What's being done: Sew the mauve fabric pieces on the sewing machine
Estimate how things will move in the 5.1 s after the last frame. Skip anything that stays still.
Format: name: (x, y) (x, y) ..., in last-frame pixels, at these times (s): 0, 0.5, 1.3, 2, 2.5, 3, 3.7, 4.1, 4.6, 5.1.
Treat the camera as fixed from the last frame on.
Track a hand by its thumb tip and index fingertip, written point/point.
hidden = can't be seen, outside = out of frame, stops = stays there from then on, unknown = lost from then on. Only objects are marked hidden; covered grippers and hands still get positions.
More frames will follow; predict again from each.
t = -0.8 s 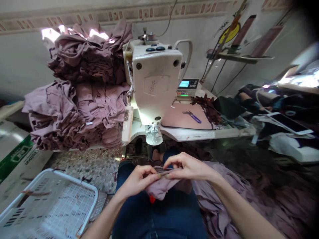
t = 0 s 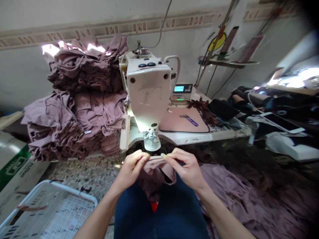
mauve fabric piece: (157, 177) (154, 168) (152, 167) (156, 179) (159, 195) (152, 179) (157, 167) (155, 164) (170, 166) (203, 189)
left hand: (148, 156)/(150, 163) (147, 142)/(141, 143) (141, 149)/(139, 152) (147, 170)/(142, 176) (158, 180)/(155, 186) (146, 160)/(150, 165) (147, 139)/(141, 140) (146, 136)/(141, 139) (75, 133)/(75, 135) (34, 126)/(29, 125)
right hand: (165, 157)/(164, 163) (164, 143)/(165, 149) (170, 150)/(168, 155) (159, 167)/(162, 173) (163, 183)/(166, 186) (161, 159)/(162, 167) (163, 139)/(164, 146) (165, 144)/(167, 152) (182, 161)/(183, 169) (208, 161)/(212, 164)

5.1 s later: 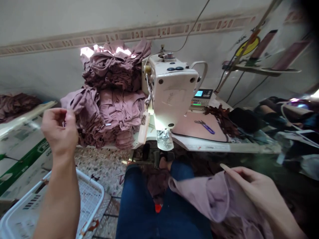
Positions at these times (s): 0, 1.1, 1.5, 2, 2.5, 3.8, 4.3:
mauve fabric piece: (214, 198) (198, 205) stops
mauve fabric piece: (76, 103) (163, 196) (164, 181) (163, 172) (164, 166) (158, 159) (166, 184)
left hand: (72, 112)/(68, 111) (168, 190)/(167, 197) (163, 171)/(162, 165) (157, 152)/(158, 162) (161, 141)/(154, 144) (152, 141)/(150, 143) (141, 167)/(139, 172)
right hand: (224, 170)/(227, 174) (168, 192)/(169, 198) (170, 169)/(171, 177) (174, 153)/(173, 159) (174, 143)/(176, 151) (165, 156)/(162, 155) (166, 171)/(169, 175)

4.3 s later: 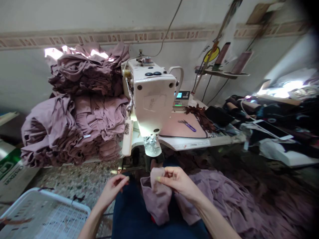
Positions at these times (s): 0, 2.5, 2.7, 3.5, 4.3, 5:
mauve fabric piece: (158, 194) (166, 217) (155, 214) (158, 199) (155, 182) (156, 173)
heap of mauve fabric pieces: (232, 202) hidden hidden (238, 206) stops
left hand: (131, 179)/(128, 184) (171, 217)/(157, 229) (150, 200)/(143, 210) (153, 197)/(152, 198) (149, 169)/(153, 170) (148, 151)/(144, 158)

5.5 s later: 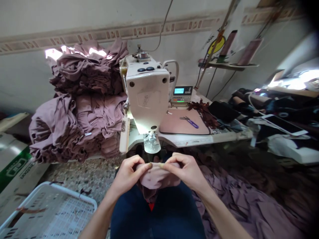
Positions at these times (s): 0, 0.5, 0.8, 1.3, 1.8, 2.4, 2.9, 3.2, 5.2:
mauve fabric piece: (157, 179) (154, 185) (153, 178) (151, 170) (152, 159) (152, 160) (147, 160) (152, 177) hidden
left hand: (149, 165)/(146, 171) (150, 172)/(152, 166) (148, 164)/(153, 166) (146, 149)/(143, 154) (146, 139)/(140, 142) (142, 144)/(139, 149) (138, 149)/(135, 155) (143, 174)/(138, 179) (53, 133)/(49, 137)
right hand: (162, 163)/(165, 169) (160, 166)/(165, 172) (161, 159)/(164, 167) (159, 147)/(162, 154) (160, 138)/(163, 145) (165, 142)/(166, 147) (139, 165)/(138, 167) (147, 176)/(151, 183) (185, 180)/(192, 184)

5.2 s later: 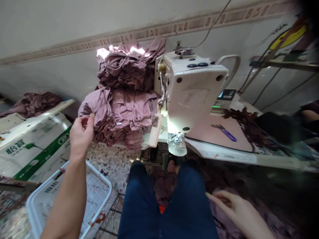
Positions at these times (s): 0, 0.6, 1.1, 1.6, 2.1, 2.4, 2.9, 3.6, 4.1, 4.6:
mauve fabric piece: (91, 108) (104, 134) (174, 177) (170, 200) (177, 210) (177, 193) (176, 180) (177, 168) (179, 163) (166, 158)
left hand: (96, 116)/(92, 119) (118, 137)/(110, 130) (160, 167)/(159, 163) (172, 198)/(166, 196) (180, 206)/(173, 198) (172, 183)/(166, 186) (167, 165)/(170, 168) (172, 143)/(165, 142) (174, 137)/(167, 138) (162, 138)/(158, 140)
right hand: (210, 194)/(217, 202) (155, 195)/(156, 195) (161, 184)/(161, 184) (181, 195)/(175, 195) (180, 227)/(189, 221) (182, 189)/(188, 197) (190, 170)/(189, 178) (193, 146)/(194, 155) (195, 143)/(195, 151) (182, 165)/(170, 170)

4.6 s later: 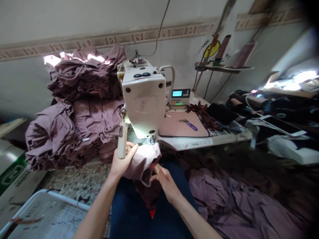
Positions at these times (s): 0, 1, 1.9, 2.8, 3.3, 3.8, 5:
mauve fabric piece: (144, 165) (162, 200) (156, 176) (163, 174) (166, 171) hidden hidden
mauve fabric piece: hidden hidden hidden hidden (50, 128) (82, 170) (153, 186)
left hand: (136, 145)/(133, 148) (157, 186)/(153, 192) (147, 154)/(143, 161) (92, 155)/(93, 154) (56, 131)/(48, 140) (98, 163)/(86, 154) (147, 175)/(151, 180)
right hand: (157, 167)/(149, 175) (163, 184)/(167, 188) (161, 152)/(164, 157) (180, 170)/(184, 183) (182, 173)/(184, 179) (174, 179)/(177, 186) (161, 175)/(161, 182)

